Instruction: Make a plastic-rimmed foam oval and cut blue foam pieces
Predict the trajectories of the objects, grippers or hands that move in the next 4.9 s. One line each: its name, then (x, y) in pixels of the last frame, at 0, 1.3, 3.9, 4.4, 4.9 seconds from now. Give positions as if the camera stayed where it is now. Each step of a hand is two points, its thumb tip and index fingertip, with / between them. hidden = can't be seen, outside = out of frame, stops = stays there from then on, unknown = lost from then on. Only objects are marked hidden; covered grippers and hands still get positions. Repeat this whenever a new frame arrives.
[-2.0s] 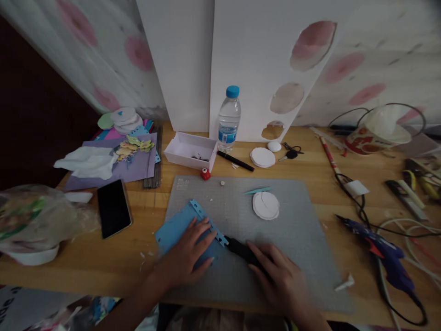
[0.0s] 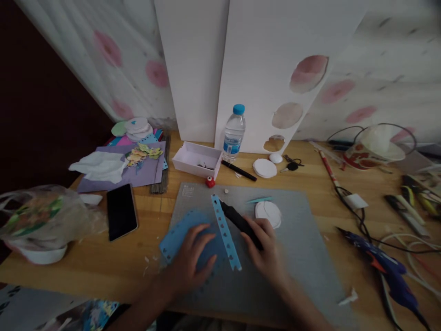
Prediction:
blue sheet with punched edges: (193, 250) (201, 262) (182, 309) (159, 297) (172, 195)
narrow blue punched strip: (226, 233) (236, 211) hidden hidden hidden
black utility knife: (241, 224) (280, 243) (311, 236) (317, 244) (317, 244)
left hand: (212, 254)/(217, 235) (239, 234)/(246, 232) (194, 327)/(192, 325) (134, 286)/(141, 280) (151, 188)/(153, 188)
right hand: (245, 232)/(242, 216) (280, 256)/(278, 243) (311, 246)/(320, 237) (229, 214)/(218, 205) (207, 197)/(203, 197)

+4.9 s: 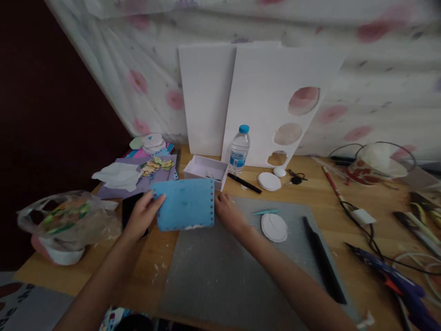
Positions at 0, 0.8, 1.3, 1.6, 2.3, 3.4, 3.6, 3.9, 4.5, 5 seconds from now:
blue sheet with punched edges: (184, 203) (216, 205) (236, 325) (232, 288) (224, 301) (235, 297) (237, 296) (235, 295) (236, 302) (237, 302)
small red craft punch: hidden hidden (306, 264) (297, 262) (270, 256) (243, 246) (242, 245) (243, 246) (247, 251) (247, 253)
left hand: (168, 195)/(169, 196) (191, 193)/(182, 206) (213, 289)/(219, 289) (204, 263)/(214, 260) (226, 252)/(224, 262) unknown
right hand: (215, 207)/(212, 207) (274, 243)/(267, 235) (302, 263)/(293, 258) (275, 269)/(264, 265) (273, 260)/(269, 247) (243, 260)/(236, 238) (241, 258)/(235, 240) (242, 259)/(236, 241) (242, 267)/(239, 251) (241, 265)/(242, 254)

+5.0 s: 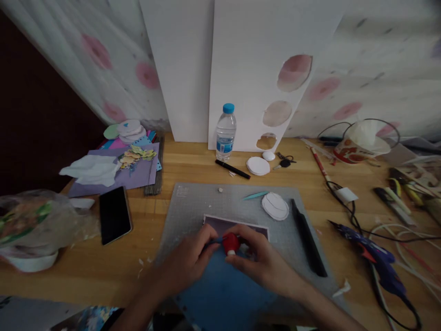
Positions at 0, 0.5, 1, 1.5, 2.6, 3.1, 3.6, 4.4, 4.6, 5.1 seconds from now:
left hand: (217, 244)/(217, 248) (216, 250)/(219, 245) (234, 271)/(225, 251) (234, 262)/(221, 245) (217, 255)/(212, 259) (219, 252)/(218, 253) unknown
right hand: (225, 257)/(225, 245) (226, 252)/(227, 246) (227, 255)/(227, 254) (224, 248)/(224, 242) (227, 267)/(218, 244) (224, 268)/(224, 249) (225, 259)/(228, 252) (224, 253)/(226, 250) (223, 253)/(225, 248) (225, 263)/(221, 244)

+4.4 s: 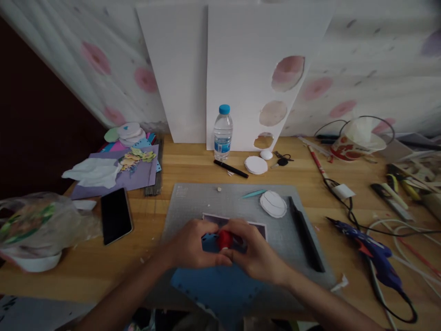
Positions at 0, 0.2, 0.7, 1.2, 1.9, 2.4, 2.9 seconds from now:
left hand: (232, 264)/(220, 249) (232, 265)/(221, 244) (216, 251)/(207, 257) (218, 252)/(209, 258) (235, 269)/(230, 245) (235, 263)/(227, 246) (240, 268)/(226, 252)
right hand: (223, 250)/(224, 246) (221, 249)/(223, 245) (223, 259)/(219, 240) (223, 263)/(224, 250) (227, 251)/(230, 250) (229, 249)/(229, 248) (236, 255)/(233, 253)

